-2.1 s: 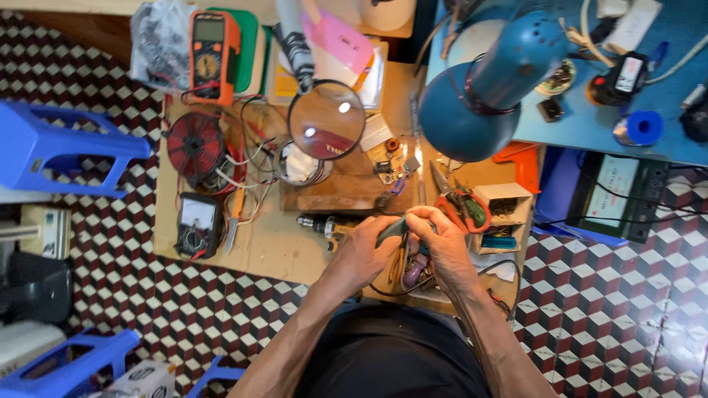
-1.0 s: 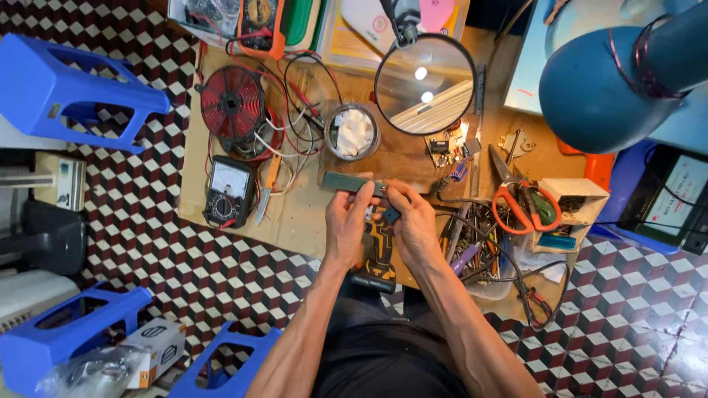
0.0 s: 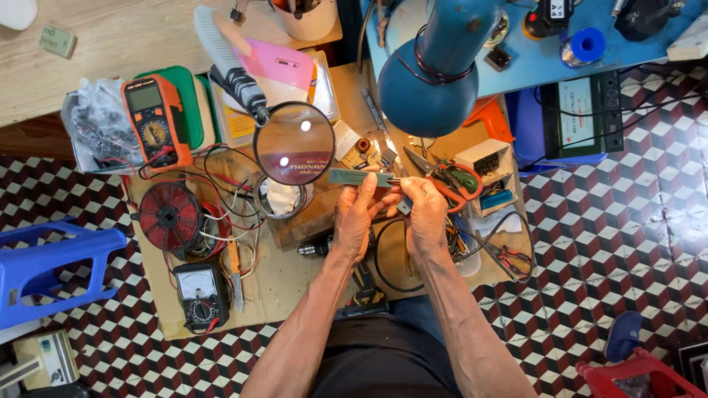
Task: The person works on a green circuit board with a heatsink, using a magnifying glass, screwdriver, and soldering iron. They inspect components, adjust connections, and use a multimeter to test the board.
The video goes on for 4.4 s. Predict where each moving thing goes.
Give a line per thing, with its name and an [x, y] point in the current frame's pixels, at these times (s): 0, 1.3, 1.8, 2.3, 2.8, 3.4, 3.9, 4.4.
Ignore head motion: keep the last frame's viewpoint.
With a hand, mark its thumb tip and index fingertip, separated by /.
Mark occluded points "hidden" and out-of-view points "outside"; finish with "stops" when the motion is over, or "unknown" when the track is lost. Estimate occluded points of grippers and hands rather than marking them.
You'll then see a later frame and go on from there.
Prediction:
long flat green sharpening stone: [357, 178] [367, 165] [365, 165] [366, 165] [372, 170] [399, 160] [383, 177] [373, 175]
small grey-green sharpening stone: [405, 206] [453, 195] [462, 196] [465, 198] [472, 195] [472, 188] hidden hidden
thin metal drill bit: [394, 180] [427, 164] [436, 161] [437, 160] [437, 157] [434, 167] [409, 178] [404, 179]
left hand: [369, 179]/[379, 171] [369, 162]/[385, 157] [366, 163]/[385, 161] [367, 162]/[385, 161] [386, 170]/[396, 168] [414, 159]/[414, 169] [391, 166]/[399, 168] [385, 170]/[391, 169]
right hand: [407, 179]/[402, 180] [456, 162]/[449, 166] [465, 165]/[455, 165] [467, 164]/[457, 164] [466, 168]/[464, 165] [447, 172]/[443, 169] [468, 88]/[478, 108] [461, 84]/[478, 106]

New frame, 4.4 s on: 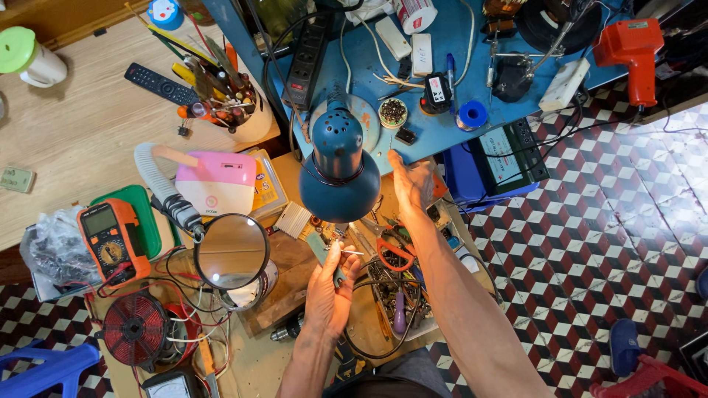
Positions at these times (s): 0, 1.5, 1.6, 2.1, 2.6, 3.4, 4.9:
long flat green sharpening stone: [323, 255] [318, 258] [319, 258] [325, 261] [328, 257] [315, 250] [306, 247]
small grey-green sharpening stone: hidden [362, 274] [362, 274] [357, 286] [366, 277] hidden [376, 258]
thin metal drill bit: [353, 252] [334, 274] [334, 275] [334, 275] hidden hidden [342, 231]
left hand: [332, 248]/[341, 245] [315, 244]/[331, 240] [318, 244]/[332, 242] [323, 247]/[336, 246] [332, 246]/[344, 245] [322, 237]/[328, 232] [318, 236]/[324, 231]
right hand: [389, 154]/[411, 167] [340, 278]/[346, 273] [342, 274]/[348, 271] [341, 280]/[347, 276] [342, 275]/[356, 273] [367, 162]/[376, 151] [364, 225]/[360, 223]

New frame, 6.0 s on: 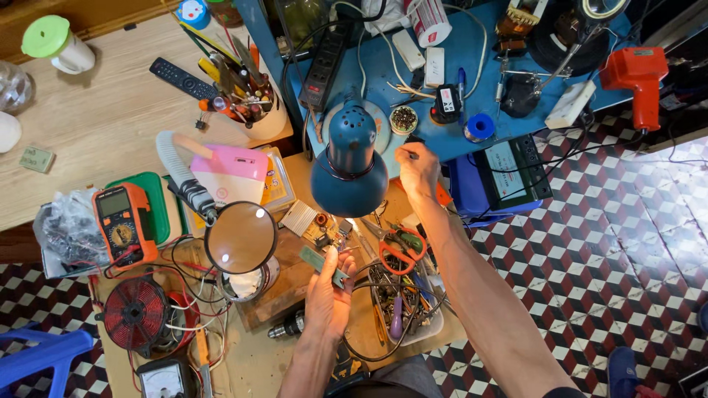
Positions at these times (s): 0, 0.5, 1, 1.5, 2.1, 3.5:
long flat green sharpening stone: [322, 266] [345, 249] [270, 312] [235, 356] [229, 375] [229, 375]
small grey-green sharpening stone: hidden [396, 251] [357, 303] [321, 350] [273, 345] hidden
thin metal drill bit: hidden [371, 241] [338, 285] [287, 323] [269, 339] [227, 360]
yellow and black cordless drill: [337, 356] [337, 356] [337, 356] [337, 356] [337, 356] [317, 362]
left hand: [329, 251]/[342, 252] [353, 240]/[360, 239] [301, 300]/[316, 295] [256, 342]/[265, 334] [263, 365]/[272, 355] [219, 364]/[234, 351]
right hand: [399, 146]/[398, 143] [375, 241]/[376, 235] [351, 281]/[352, 280] [303, 324]/[304, 334] [278, 342]/[281, 345] [321, 380]/[321, 372]

